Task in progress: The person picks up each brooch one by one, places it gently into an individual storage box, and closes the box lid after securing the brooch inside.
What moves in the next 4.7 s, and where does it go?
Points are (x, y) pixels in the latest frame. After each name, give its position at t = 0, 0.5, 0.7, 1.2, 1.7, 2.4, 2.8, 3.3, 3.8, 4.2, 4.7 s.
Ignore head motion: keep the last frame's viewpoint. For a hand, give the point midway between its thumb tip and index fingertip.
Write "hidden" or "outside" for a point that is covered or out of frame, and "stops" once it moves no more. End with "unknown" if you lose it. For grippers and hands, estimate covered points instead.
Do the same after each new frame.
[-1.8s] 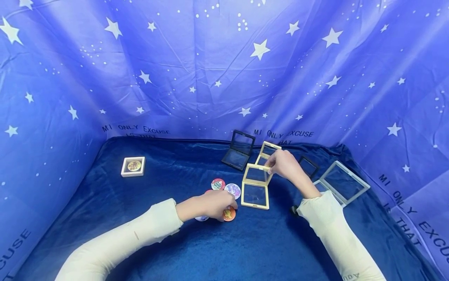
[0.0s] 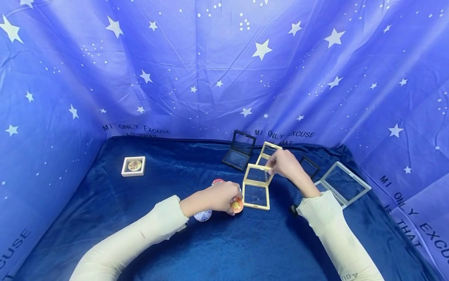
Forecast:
orange round brooch: (236, 206) (243, 194) (246, 190) (253, 187) (255, 189) (256, 190) (256, 191) (256, 193) stops
left hand: (244, 209) (252, 198) (256, 193) (262, 190) (264, 192) (264, 195) (264, 196) stops

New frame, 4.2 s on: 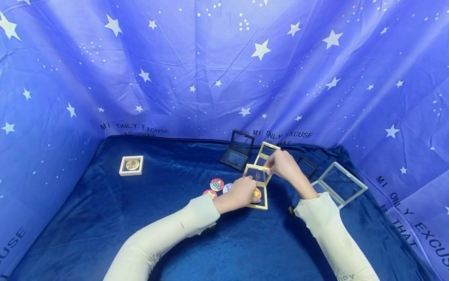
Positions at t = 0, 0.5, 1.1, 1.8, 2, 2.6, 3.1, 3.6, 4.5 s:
left hand: (263, 200) (263, 199) (264, 197) (266, 184) (263, 171) (257, 164) (256, 168) (253, 171) (256, 177)

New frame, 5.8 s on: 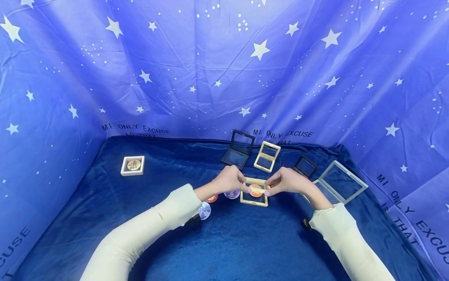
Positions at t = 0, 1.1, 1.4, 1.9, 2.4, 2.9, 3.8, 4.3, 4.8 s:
left hand: (255, 189) (255, 193) (255, 193) (251, 197) (254, 195) (254, 196) stops
right hand: (271, 190) (270, 197) stops

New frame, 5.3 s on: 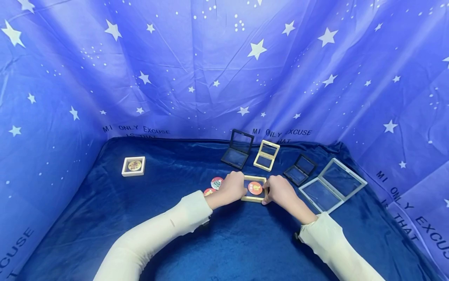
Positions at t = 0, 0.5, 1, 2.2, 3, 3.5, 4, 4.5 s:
orange round brooch: (255, 188) (255, 188) (255, 188) (254, 185) (219, 164) (192, 153) (175, 154) (170, 157)
medium cream display box: (254, 189) (254, 189) (254, 190) (253, 187) (219, 165) (191, 154) (175, 155) (169, 157)
left hand: (249, 190) (249, 191) (249, 191) (247, 188) (214, 168) (187, 155) (170, 156) (164, 157)
right hand: (268, 198) (269, 197) (271, 192) (329, 156) (364, 166) (368, 173) (366, 178) (368, 181)

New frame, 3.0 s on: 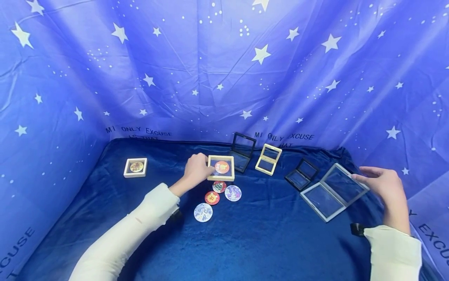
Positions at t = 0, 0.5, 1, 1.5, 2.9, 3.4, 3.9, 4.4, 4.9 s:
orange round brooch: (222, 167) (194, 155) (178, 156) (172, 159) stops
medium cream display box: (221, 168) (194, 156) (177, 157) (172, 159) stops
large grey display box: (334, 194) (334, 194) (334, 194) (334, 194) (334, 193) (335, 193) (324, 184) (298, 174) (275, 177)
left hand: (216, 171) (189, 157) (172, 158) (167, 159) (162, 165) stops
right hand: (366, 171) (370, 178) (368, 183) (370, 186) (369, 183) (371, 180) (359, 168) (327, 155) (296, 157)

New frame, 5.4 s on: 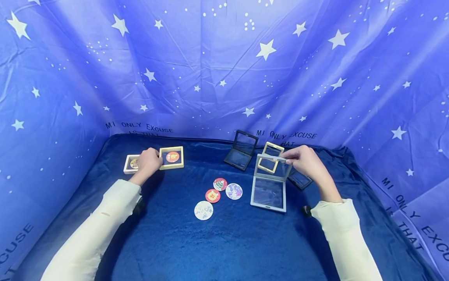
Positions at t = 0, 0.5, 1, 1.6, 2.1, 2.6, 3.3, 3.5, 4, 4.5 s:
left hand: (162, 162) (163, 162) (163, 162) (164, 162) (164, 157) (173, 147) (219, 152) (231, 159) (247, 175) (247, 186)

